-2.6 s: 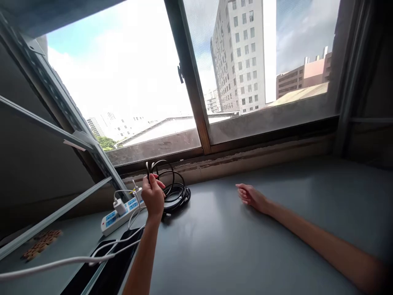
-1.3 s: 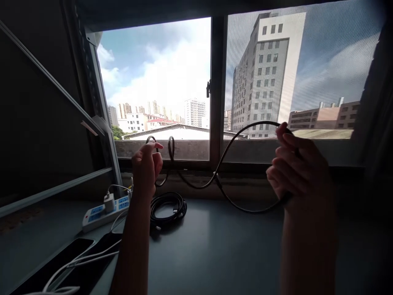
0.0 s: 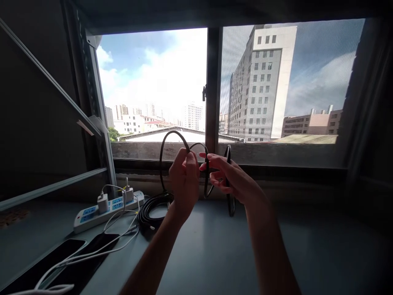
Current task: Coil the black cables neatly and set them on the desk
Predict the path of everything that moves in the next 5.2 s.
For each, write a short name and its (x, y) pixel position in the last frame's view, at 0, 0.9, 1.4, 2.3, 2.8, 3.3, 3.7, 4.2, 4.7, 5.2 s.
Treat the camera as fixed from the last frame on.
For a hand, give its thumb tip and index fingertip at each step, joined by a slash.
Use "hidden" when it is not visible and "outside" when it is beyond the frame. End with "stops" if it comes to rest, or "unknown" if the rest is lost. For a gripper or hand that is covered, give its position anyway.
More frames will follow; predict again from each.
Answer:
black HDMI cable: (198, 168) (225, 175) (208, 198) (209, 191) (204, 183) (216, 188) (223, 172) (212, 184) (220, 184) (232, 173)
left hand: (191, 152)/(191, 169) (212, 170)/(214, 150) (200, 162)/(207, 157) (196, 165)/(204, 165) (173, 153)/(175, 149) (201, 154)/(197, 154) (204, 157)/(203, 161) (191, 151)/(179, 174) (203, 159)/(197, 177) (223, 177)/(226, 193)
right hand: (207, 157)/(201, 160) (217, 161)/(215, 164) (209, 162)/(218, 176) (208, 156)/(207, 155) (236, 154)/(233, 159) (213, 165)/(212, 153) (227, 157)/(222, 146) (216, 162)/(238, 184) (221, 153)/(239, 178) (227, 148)/(231, 168)

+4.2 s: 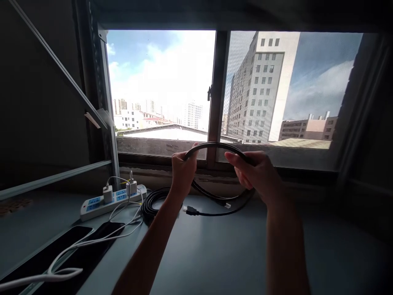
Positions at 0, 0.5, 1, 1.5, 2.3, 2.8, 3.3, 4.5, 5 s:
black HDMI cable: (219, 176) (226, 176) (236, 167) (231, 165) (225, 149) (215, 149) (219, 154) (221, 157) (216, 164)
left hand: (199, 147)/(188, 167) (210, 154)/(203, 171) (225, 173)/(228, 187) (227, 177)/(227, 192) (203, 147)/(204, 156) (190, 140)/(191, 149) (200, 142)/(199, 151) (200, 139)/(208, 154) (204, 143)/(201, 154)
right hand: (224, 156)/(242, 176) (230, 148)/(244, 170) (237, 143)/(239, 161) (234, 143)/(233, 160) (244, 135)/(244, 160) (220, 144)/(227, 140) (231, 141)/(234, 122) (241, 139)/(240, 138) (228, 145)/(227, 139)

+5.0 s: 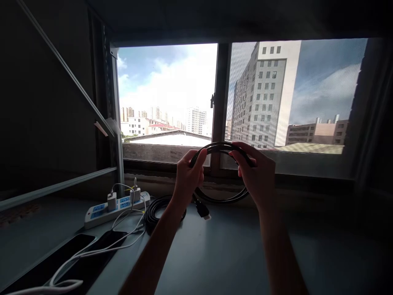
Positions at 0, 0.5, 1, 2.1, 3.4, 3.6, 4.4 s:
black HDMI cable: (221, 172) (213, 180) (207, 176) (200, 177) (217, 177) (213, 176) (214, 213)
left hand: (208, 151)/(205, 162) (208, 152)/(207, 154) (205, 153)/(202, 163) (185, 146)/(178, 172) (211, 177)/(207, 188) (200, 173)/(200, 183) (208, 212)/(204, 208)
right hand: (233, 153)/(231, 146) (225, 154)/(222, 152) (215, 160)/(218, 161) (209, 168)/(213, 143) (229, 169)/(227, 172) (226, 172)/(226, 166) (219, 208)/(221, 205)

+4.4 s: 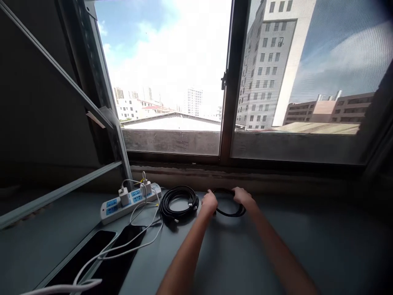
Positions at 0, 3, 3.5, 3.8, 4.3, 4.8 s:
black HDMI cable: (227, 202) (229, 210) stops
black HDMI cable: (179, 203) hidden (169, 199) (182, 170) (204, 170) (207, 171)

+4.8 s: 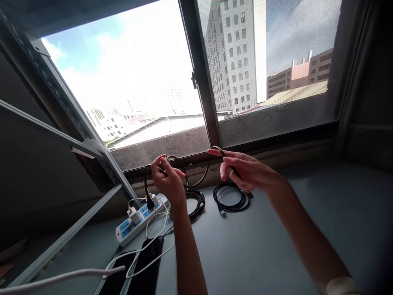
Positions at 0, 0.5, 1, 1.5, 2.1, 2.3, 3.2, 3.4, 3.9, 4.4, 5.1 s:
black HDMI cable: (196, 174) (203, 170) (206, 176) (190, 178) (199, 180) (203, 179) (213, 169) (210, 167) (200, 169) (202, 169) (204, 167)
left hand: (165, 159)/(167, 156) (155, 161)/(164, 157) (160, 161)/(169, 162) (166, 161)/(177, 163) (182, 164)/(184, 163) (186, 166)/(183, 162) (211, 167)/(194, 157) (205, 162)/(191, 151) (197, 155)/(189, 149) stops
right hand: (225, 157)/(211, 151) (240, 151)/(233, 146) (243, 142)/(235, 144) (210, 171)/(202, 165) (218, 156)/(213, 157) (220, 153)/(228, 172) (224, 163)/(211, 166) (218, 160)/(215, 173) (204, 179)/(202, 159) (206, 179)/(205, 168) (217, 164)/(217, 164)

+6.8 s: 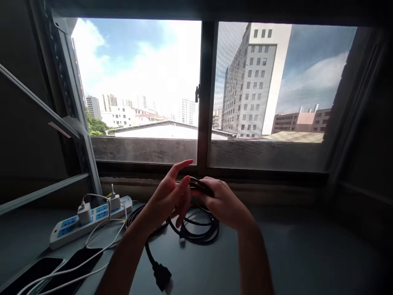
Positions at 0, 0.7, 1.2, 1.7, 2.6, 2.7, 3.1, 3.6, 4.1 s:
black HDMI cable: (187, 201) (214, 181) (192, 181) (186, 176) (183, 178) (183, 177) (189, 169) (199, 168) (196, 180)
left hand: (191, 177)/(193, 162) (199, 177)/(195, 162) (181, 172)/(179, 194) (174, 174)/(166, 199) (173, 175)/(163, 203) (174, 175)/(165, 201) (176, 175)/(167, 198) (188, 174)/(173, 195) (185, 172)/(170, 192)
right hand: (201, 192)/(196, 197) (227, 179)/(227, 178) (205, 174)/(204, 173) (202, 175)/(200, 173) (196, 180)/(196, 184) (195, 181)/(193, 186) (209, 167)/(205, 170) (216, 166)/(217, 167) (205, 175)/(208, 159)

